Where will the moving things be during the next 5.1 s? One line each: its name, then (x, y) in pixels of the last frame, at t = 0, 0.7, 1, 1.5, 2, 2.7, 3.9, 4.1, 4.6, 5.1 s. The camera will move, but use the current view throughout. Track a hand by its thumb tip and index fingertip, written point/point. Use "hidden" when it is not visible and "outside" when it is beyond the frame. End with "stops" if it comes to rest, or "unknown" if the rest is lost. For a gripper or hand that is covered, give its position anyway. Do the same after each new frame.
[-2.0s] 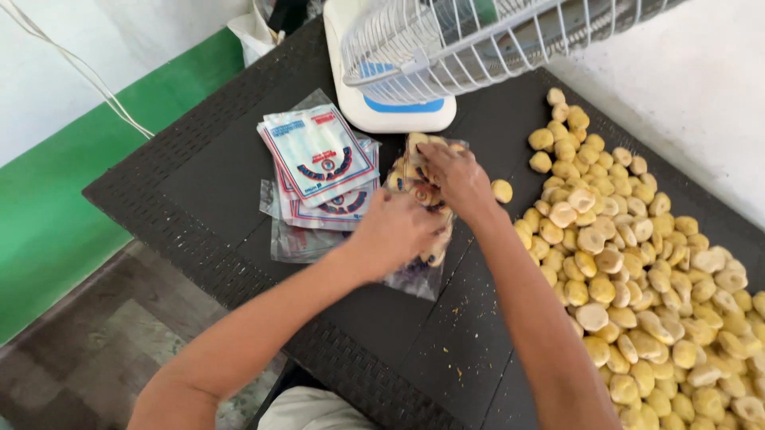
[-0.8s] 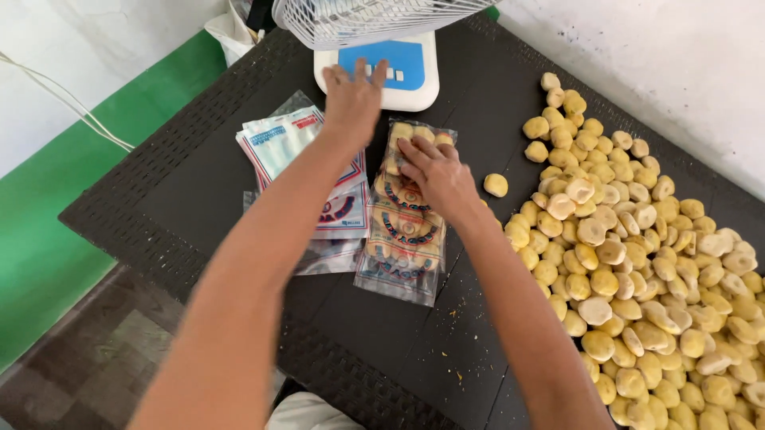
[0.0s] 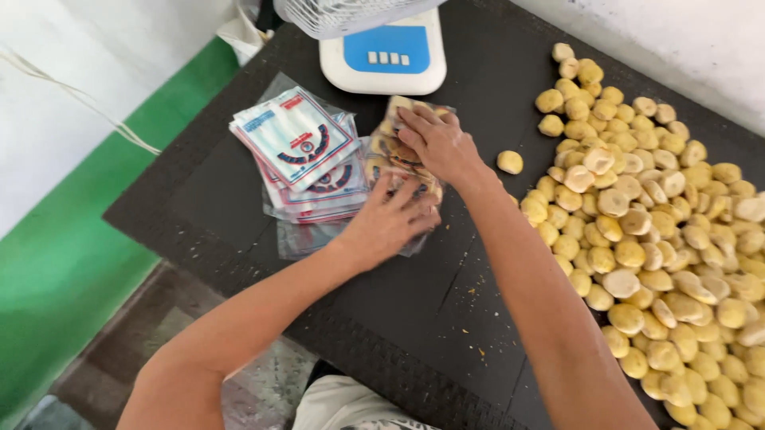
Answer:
clear printed cookie bag: hidden hidden hidden (377, 210) (451, 296) (464, 302) (512, 285) (452, 272) (443, 285) (468, 277)
white printed empty bag: (295, 139) (293, 144) (290, 154) (286, 149) stops
three round yellow cookies: hidden (493, 187) (493, 187) (493, 187) (493, 187) (493, 187) (493, 187) (493, 187) (481, 188) (516, 346)
left hand: (428, 225)/(438, 217) (337, 159)/(334, 156) (356, 167)/(336, 163) (398, 206)/(387, 205) (466, 281)/(457, 275) (492, 293)/(465, 309) (514, 301)/(498, 298) (461, 254)/(452, 261) (448, 337)/(461, 320) (489, 314)/(497, 289)
right hand: (403, 131)/(401, 109) (444, 230)/(448, 191) (450, 261)/(451, 243) (449, 261)/(445, 251) (499, 270)/(484, 255) (465, 315)/(484, 272) (523, 286)/(517, 287) (480, 273)/(473, 273) (455, 187)/(478, 177) (495, 342)/(515, 322)

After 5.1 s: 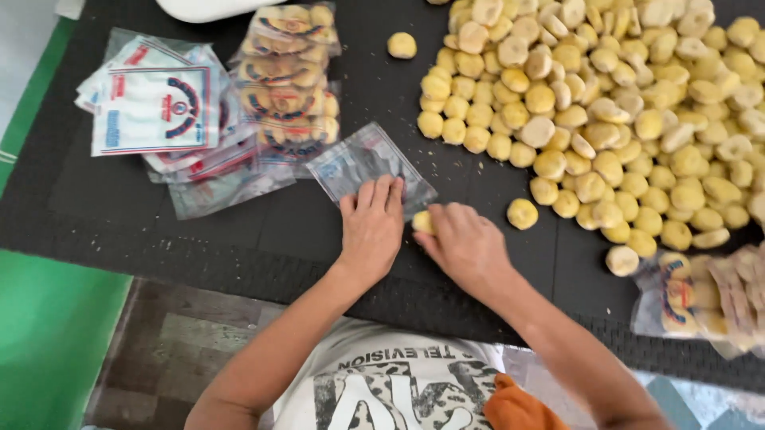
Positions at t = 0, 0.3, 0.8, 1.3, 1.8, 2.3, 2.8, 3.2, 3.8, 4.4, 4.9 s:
clear printed cookie bag: (371, 173) (376, 164) (378, 165) (360, 156) (381, 163) (381, 168) (372, 179) (353, 176) (353, 182) (346, 163) (351, 169)
three round yellow cookies: (440, 225) (437, 217) (430, 216) (404, 174) (393, 177) (382, 163) (372, 164) (353, 170) (355, 182) (344, 156) (346, 152)
left hand: (403, 203)/(403, 176) (405, 210)/(412, 173) (416, 209)/(417, 175) (399, 199)/(402, 167) (398, 209)/(388, 160) (370, 176)/(371, 175) (355, 200)/(362, 185) (348, 209)/(347, 195) (354, 212)/(348, 164) (323, 169)/(328, 156) (329, 182)/(332, 172)
right hand: (419, 228)/(432, 201) (417, 230)/(436, 187) (419, 232)/(436, 201) (408, 186)/(418, 174) (413, 197)/(417, 188) (410, 208)/(397, 180) (412, 200)/(388, 172) (355, 182)/(336, 160) (382, 202)/(359, 156) (366, 180)/(361, 147) (379, 186)/(371, 168)

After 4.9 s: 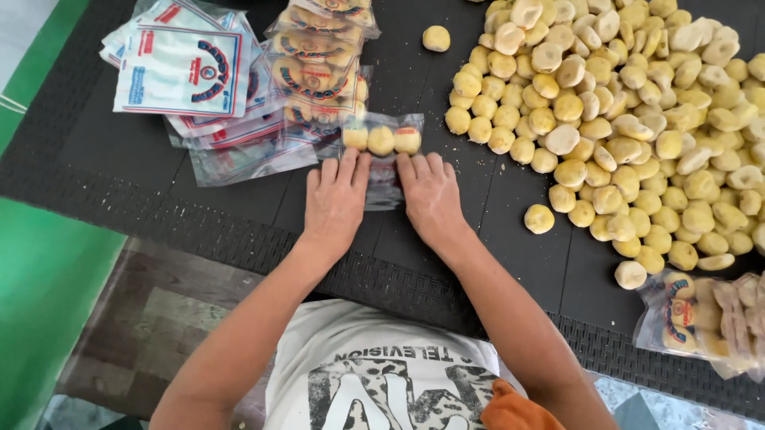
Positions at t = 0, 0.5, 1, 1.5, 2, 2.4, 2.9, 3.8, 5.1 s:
clear printed cookie bag: (381, 158) (376, 168) (379, 176) (374, 176) (370, 166) (375, 182) (376, 176) (374, 174) (353, 168)
three round yellow cookies: (381, 140) (375, 147) (367, 160) (365, 161) (354, 152) (363, 169) (368, 167) (367, 163) (348, 150)
three round yellow cookies: hidden hidden hidden outside (428, 110) (480, 173) (434, 222) (416, 221) (359, 180)
left hand: (360, 168)/(365, 158) (375, 194)/(386, 174) (407, 208)/(417, 172) (405, 173)/(416, 166) (391, 195)/(395, 166) (390, 209)/(402, 181) (416, 218)/(418, 186) (395, 204)/(409, 180) (352, 203)/(357, 195)
right hand: (405, 178)/(400, 160) (410, 183)/(388, 156) (449, 0)/outside outside (395, 129)/(393, 98) (456, 189)/(469, 160) (425, 234)/(438, 209) (416, 233)/(424, 215) (391, 197)/(393, 199)

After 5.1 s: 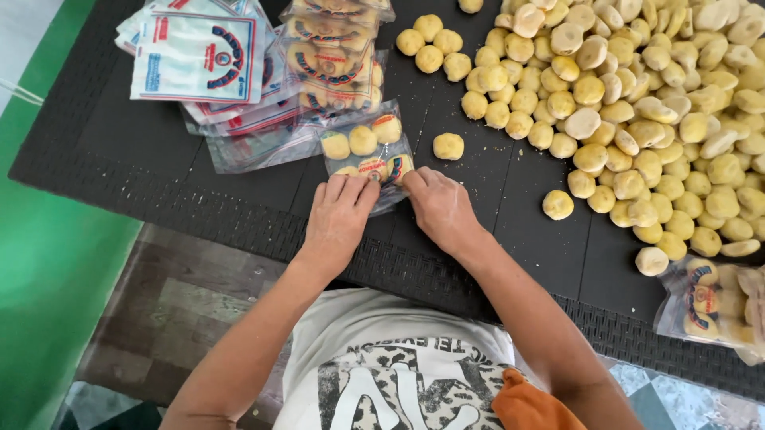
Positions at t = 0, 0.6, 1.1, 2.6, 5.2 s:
clear printed cookie bag: (367, 158) (368, 161) outside (329, 98) (329, 98)
white printed empty bag: (195, 57) (195, 57) (195, 57) (179, 62) hidden
stack of filled cookie packets: (335, 33) (335, 33) (340, 25) (352, 2) (352, 2)
three round yellow cookies: (362, 140) (372, 155) (420, 9) (340, 80) hidden
three round yellow cookies: (373, 170) (374, 175) (444, 28) (338, 103) hidden
left hand: (370, 192)/(375, 184) (369, 183)/(365, 188) outside (226, 73)/(222, 68) unknown
right hand: (408, 187)/(409, 188) (382, 191)/(383, 186) outside (481, 162)/(488, 155) (514, 97)/(524, 84)

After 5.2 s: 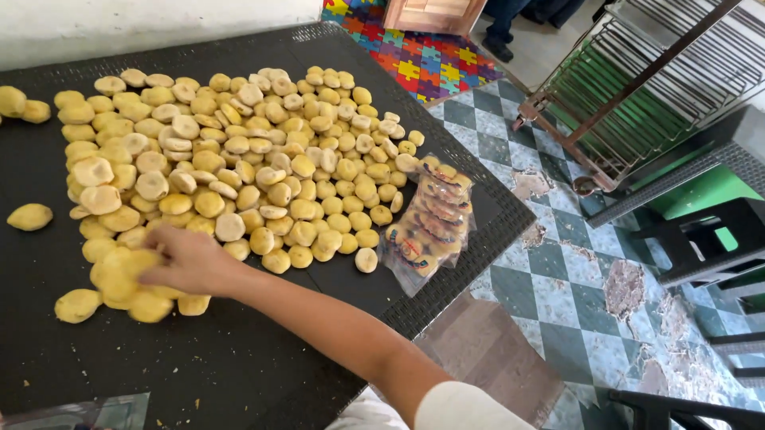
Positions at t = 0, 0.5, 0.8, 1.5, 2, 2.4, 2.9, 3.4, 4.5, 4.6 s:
clear printed cookie bag: hidden (51, 421) (64, 420) outside outside outside outside (61, 420) (49, 423) (47, 424)
three round yellow cookies: hidden hidden hidden hidden (111, 359) (137, 409) (157, 405) hidden (156, 403) (162, 409)
right hand: (136, 280)/(147, 253) (143, 418)/outside (124, 407)/(125, 425) (119, 392)/(102, 386) (110, 386)/(105, 357) (146, 429)/(129, 405) (167, 416)/(157, 398) (155, 417)/(127, 406) outside/(141, 392) outside/(150, 392)

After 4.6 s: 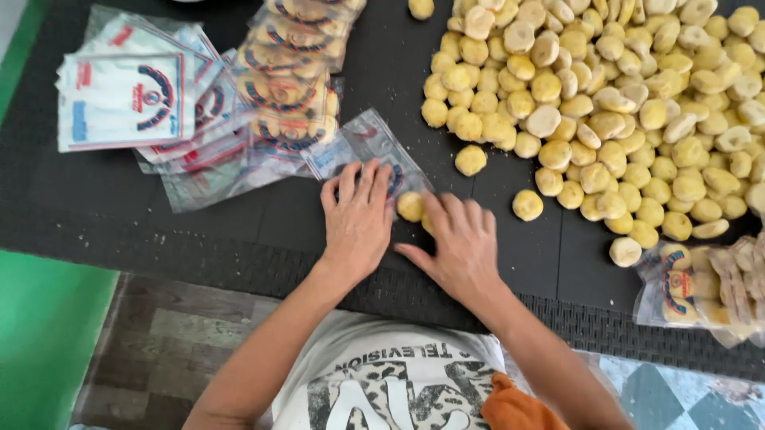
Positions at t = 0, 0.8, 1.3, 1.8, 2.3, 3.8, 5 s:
clear printed cookie bag: (365, 158) (361, 154) (353, 153) (360, 161) (361, 168) (380, 164) (366, 162)
three round yellow cookies: (421, 213) (401, 183) (386, 175) (367, 173) (366, 167) (360, 149) (352, 149)
three round yellow cookies: hidden hidden hidden hidden hidden (480, 166) (433, 212)
left hand: (387, 201)/(389, 168) (395, 194)/(398, 163) (385, 193)/(391, 165) (355, 189)/(357, 184) (347, 203)/(351, 188) (400, 197)/(404, 165) (387, 187)/(397, 174)
right hand: (398, 241)/(425, 195) (400, 214)/(415, 173) (392, 189)/(401, 169) (410, 187)/(404, 184) (411, 193)/(401, 189) (460, 181)/(469, 155) (420, 230)/(436, 200)

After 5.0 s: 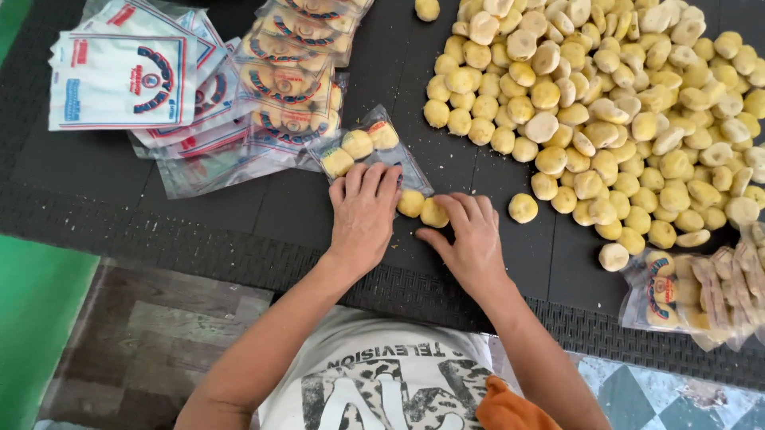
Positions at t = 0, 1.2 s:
three round yellow cookies: (357, 145) (369, 130)
three round yellow cookies: (433, 211) (371, 161)
left hand: (390, 184)/(401, 172) (354, 185)/(355, 182)
right hand: (419, 229)/(436, 200) (406, 193)/(399, 182)

